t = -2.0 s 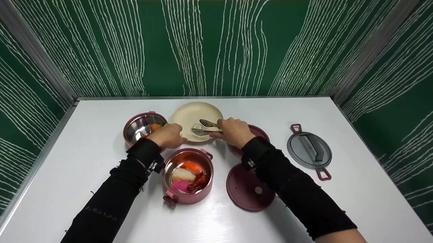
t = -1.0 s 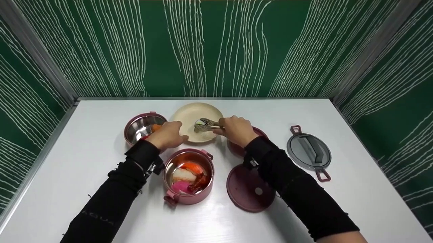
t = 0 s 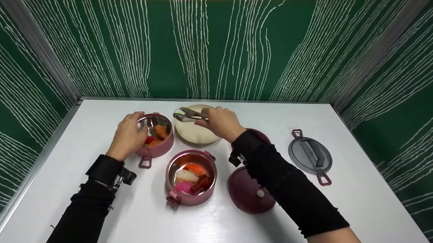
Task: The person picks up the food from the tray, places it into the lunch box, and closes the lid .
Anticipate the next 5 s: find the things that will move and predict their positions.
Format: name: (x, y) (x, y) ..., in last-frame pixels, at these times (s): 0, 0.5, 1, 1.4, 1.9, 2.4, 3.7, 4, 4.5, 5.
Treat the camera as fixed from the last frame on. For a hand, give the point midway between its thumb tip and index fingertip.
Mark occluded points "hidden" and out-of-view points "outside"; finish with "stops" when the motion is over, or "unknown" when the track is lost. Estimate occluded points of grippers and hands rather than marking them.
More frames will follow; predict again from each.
metal tongs: (196, 116) (171, 124) (167, 131) (167, 130) (184, 115) (208, 105) (230, 113) stops
sushi roll piece: (180, 113) (156, 122) (153, 130) (149, 129) stops
left hand: (154, 119) (142, 130) unknown
right hand: (209, 121) (185, 127) (181, 133) (180, 133) (196, 118) (221, 109) (242, 117) stops

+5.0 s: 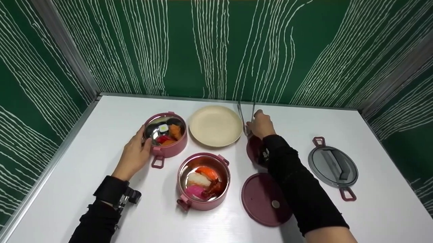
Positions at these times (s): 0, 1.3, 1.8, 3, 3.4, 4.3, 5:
larger pink steel-lined lunch box bowl: (204, 181) (204, 181) (204, 181) (204, 181) (202, 182) (217, 188) (228, 194)
larger maroon round lid: (267, 199) (267, 199) (267, 199) (267, 199) (266, 199) (283, 186) (277, 184)
left hand: (155, 130) (150, 138) (164, 151) (193, 169) (192, 168) (211, 165) (231, 164)
right hand: (260, 118) (273, 125) (287, 153) (292, 189) (294, 188) (313, 175) (310, 175)

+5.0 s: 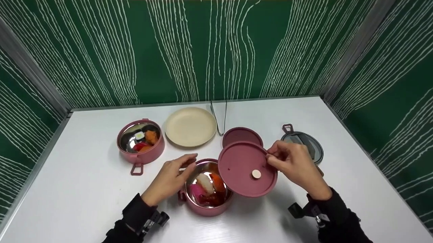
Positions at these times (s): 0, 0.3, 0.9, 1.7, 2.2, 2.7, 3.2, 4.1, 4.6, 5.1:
larger maroon round lid: (248, 169) (240, 168) (220, 172) (208, 181) stops
left hand: (206, 159) (221, 166) (214, 175) (204, 180) (205, 183) (205, 182) (203, 180) (212, 180) unknown
right hand: (277, 157) (271, 156) (253, 164) (241, 188) (239, 191) (239, 194) (239, 175) (224, 174) stops

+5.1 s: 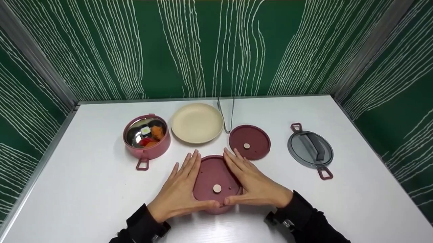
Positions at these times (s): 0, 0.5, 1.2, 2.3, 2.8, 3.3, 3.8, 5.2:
larger pink steel-lined lunch box bowl: (216, 188) (216, 188) (216, 188) (217, 188) (223, 196) (227, 199) stops
larger maroon round lid: (216, 182) (216, 182) (216, 182) (217, 181) (223, 190) (227, 194) stops
left hand: (217, 177) (217, 178) (221, 178) (213, 178) (222, 186) (226, 191) (225, 191) (219, 174)
right hand: (233, 174) (232, 177) (228, 177) (236, 177) (242, 190) (247, 194) (260, 168) (277, 144)

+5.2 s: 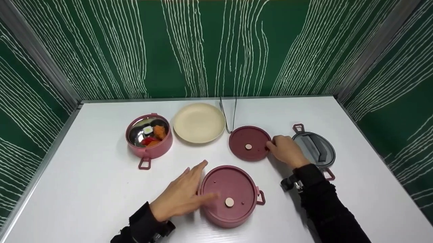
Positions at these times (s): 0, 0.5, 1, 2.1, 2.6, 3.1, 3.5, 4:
smaller pink steel-lined lunch box bowl: (149, 136) (149, 136) (149, 136) (149, 137) (150, 141) (152, 147) (151, 149) (147, 154)
smaller maroon round lid: (250, 143) (252, 144) (252, 143) (242, 133) (233, 130) (224, 133) (207, 130) (171, 133)
left hand: (221, 175) (183, 145) (159, 133) (155, 130) (153, 134) (154, 141) (152, 139) (163, 138)
right hand: (279, 145) (279, 143) (279, 141) (273, 133) (263, 130) (254, 130) (237, 125) (201, 122)

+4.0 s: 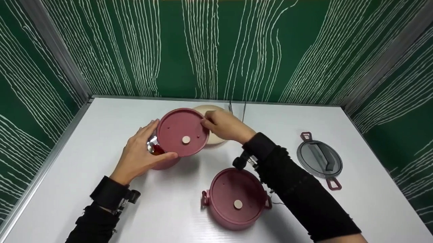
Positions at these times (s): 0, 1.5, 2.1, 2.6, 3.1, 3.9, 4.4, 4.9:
smaller maroon round lid: (183, 132) (159, 139) (159, 143) stops
left hand: (175, 136) (160, 142) (160, 144) (161, 140) (165, 140) (166, 141) (164, 142) (164, 150)
right hand: (213, 123) (185, 130) (187, 137) (181, 127) (179, 136) (179, 137) (181, 140) (188, 147)

